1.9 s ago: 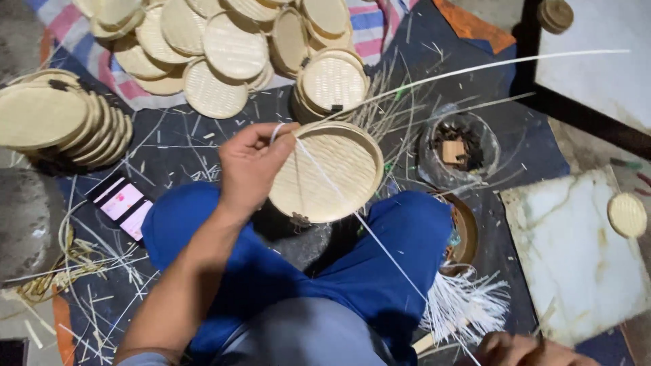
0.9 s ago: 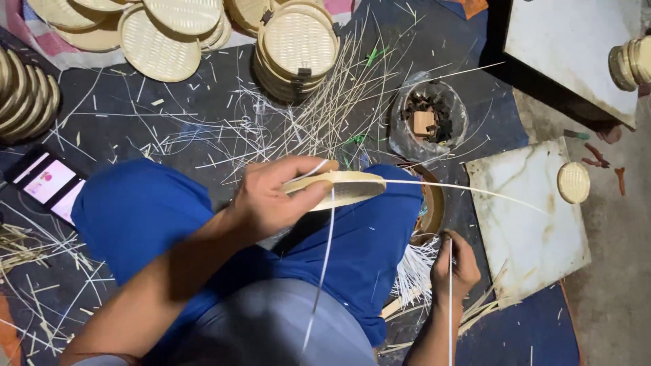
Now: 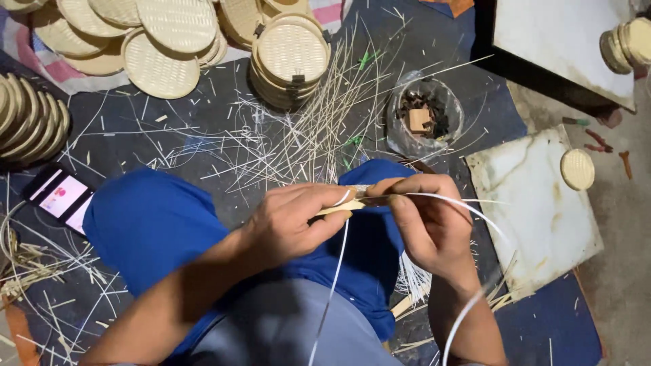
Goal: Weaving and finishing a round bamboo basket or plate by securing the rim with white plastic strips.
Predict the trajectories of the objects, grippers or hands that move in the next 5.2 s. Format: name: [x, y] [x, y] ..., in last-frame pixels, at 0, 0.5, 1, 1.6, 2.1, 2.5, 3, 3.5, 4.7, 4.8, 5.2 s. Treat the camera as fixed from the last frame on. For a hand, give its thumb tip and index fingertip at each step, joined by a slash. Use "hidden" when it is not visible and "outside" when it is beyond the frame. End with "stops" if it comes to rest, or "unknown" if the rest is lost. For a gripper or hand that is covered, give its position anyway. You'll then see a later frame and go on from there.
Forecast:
round woven bamboo tray: [351, 202] [351, 203] [350, 204] [341, 196] [339, 181] [343, 181] [344, 184] [293, 144] [349, 230] [350, 231] [342, 233]
white plastic strip: [478, 216] [477, 229] [467, 230] [409, 255] [340, 243] [344, 251] [312, 254] [303, 210] [414, 236] [414, 237] [404, 264]
left hand: [343, 214]/[344, 192] [345, 215]/[343, 191] [344, 215]/[344, 193] [337, 204]/[336, 189] [319, 181]/[323, 167] [321, 184]/[324, 171] [321, 185]/[325, 172] [251, 111]/[248, 103] [357, 222]/[343, 164] [358, 225]/[345, 161] [354, 220]/[358, 152]
right hand: [400, 199]/[402, 186] [407, 191]/[412, 178] [400, 190]/[406, 177] [363, 200]/[369, 183] [330, 191]/[333, 178] [331, 185]/[339, 174] [327, 202]/[328, 194] [363, 261]/[359, 257] [384, 160]/[399, 142] [392, 152]/[410, 136] [361, 216]/[348, 193]

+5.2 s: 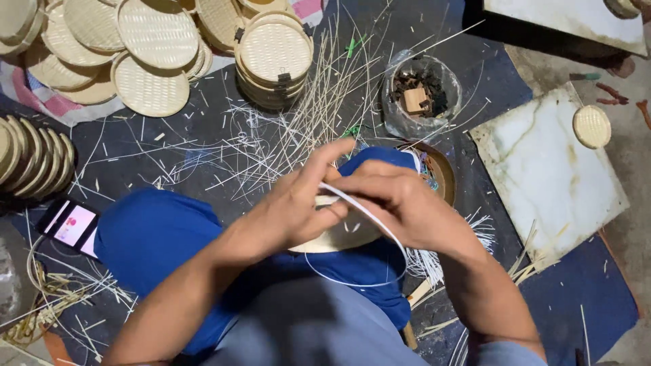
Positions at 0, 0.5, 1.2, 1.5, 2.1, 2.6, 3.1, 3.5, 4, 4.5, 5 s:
round woven bamboo tray: [334, 224] [294, 228] [307, 238] [306, 236] [305, 236] [307, 234] [311, 231] [306, 233] [310, 239] [315, 241] [323, 242]
white plastic strip: [399, 249] [396, 185] [335, 193] [334, 175] [333, 188] [323, 183] [315, 163] [343, 193] [338, 182] [346, 146] [354, 154]
left hand: [346, 209]/[340, 140] [291, 177]/[291, 173] [303, 190]/[307, 186] [306, 191]/[310, 190] [305, 189]/[308, 186] [306, 191]/[311, 187] [307, 194]/[315, 184] [300, 188]/[309, 182] [310, 198]/[310, 190] [324, 208]/[312, 188] [330, 211]/[330, 190]
right hand: [352, 205]/[336, 183] [613, 210]/[609, 203] [344, 208]/[354, 216] [343, 193]/[336, 189] [323, 196]/[327, 193] [325, 201]/[319, 189] [326, 186]/[327, 181] [309, 261]/[307, 249] [360, 179]/[353, 175] [328, 188]/[327, 188] [338, 197]/[337, 206]

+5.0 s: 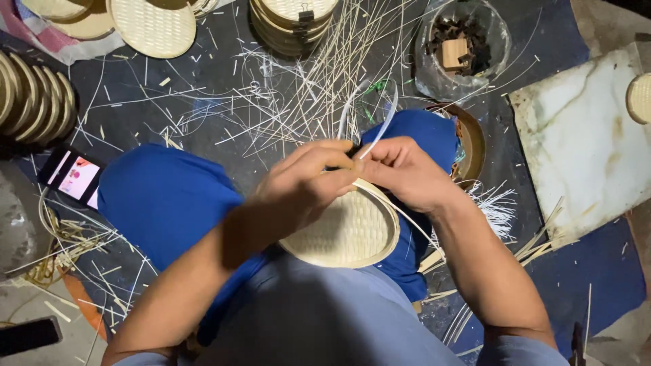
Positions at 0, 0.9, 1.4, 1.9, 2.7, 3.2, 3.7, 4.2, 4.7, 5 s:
round woven bamboo tray: [339, 221] [327, 220] [348, 204] [334, 204] [340, 202] [333, 209] [327, 209] stops
white plastic strip: [384, 122] [362, 160] [418, 112] [309, 151] [284, 174] [289, 183] [283, 174] [279, 170] stops
left hand: [351, 189]/[355, 170] [322, 182]/[328, 175] [323, 174]/[341, 156] [316, 160]/[324, 152] [302, 171]/[313, 154] [319, 192]/[326, 174] [315, 193]/[320, 165] [309, 175]/[316, 167] [308, 175]/[319, 169] [307, 173]/[321, 165]
right hand: [359, 169]/[357, 178] [397, 153]/[396, 153] [484, 101]/[491, 94] [380, 164]/[384, 158] [341, 178]/[328, 174] [339, 170]/[330, 180] [329, 169]/[318, 179] [324, 171]/[314, 180] [329, 174]/[317, 179] [338, 162]/[337, 153]

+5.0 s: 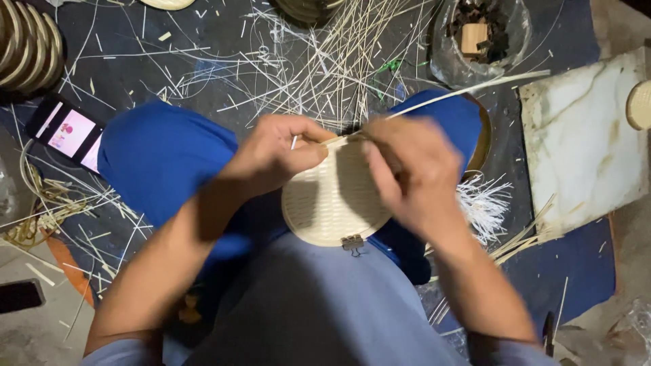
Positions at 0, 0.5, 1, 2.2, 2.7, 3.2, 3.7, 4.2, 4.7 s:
white plastic strip: [295, 142] [299, 138] [301, 132] [304, 146] [300, 144] [300, 138] [303, 131] hidden hidden
left hand: [322, 152]/[337, 145] [326, 151]/[340, 143] [328, 146]/[335, 140] [329, 150]/[347, 141] [328, 151]/[344, 142] [330, 148]/[336, 145] [337, 144]/[335, 142] [336, 156]/[339, 147] [332, 161]/[334, 153]
right hand: [363, 143]/[363, 133] [365, 143]/[370, 134] [359, 145]/[353, 142] [371, 147]/[379, 137] [372, 149]/[368, 131] [359, 146]/[356, 142] [357, 144]/[353, 137] [347, 166]/[338, 166] [351, 158]/[340, 170]

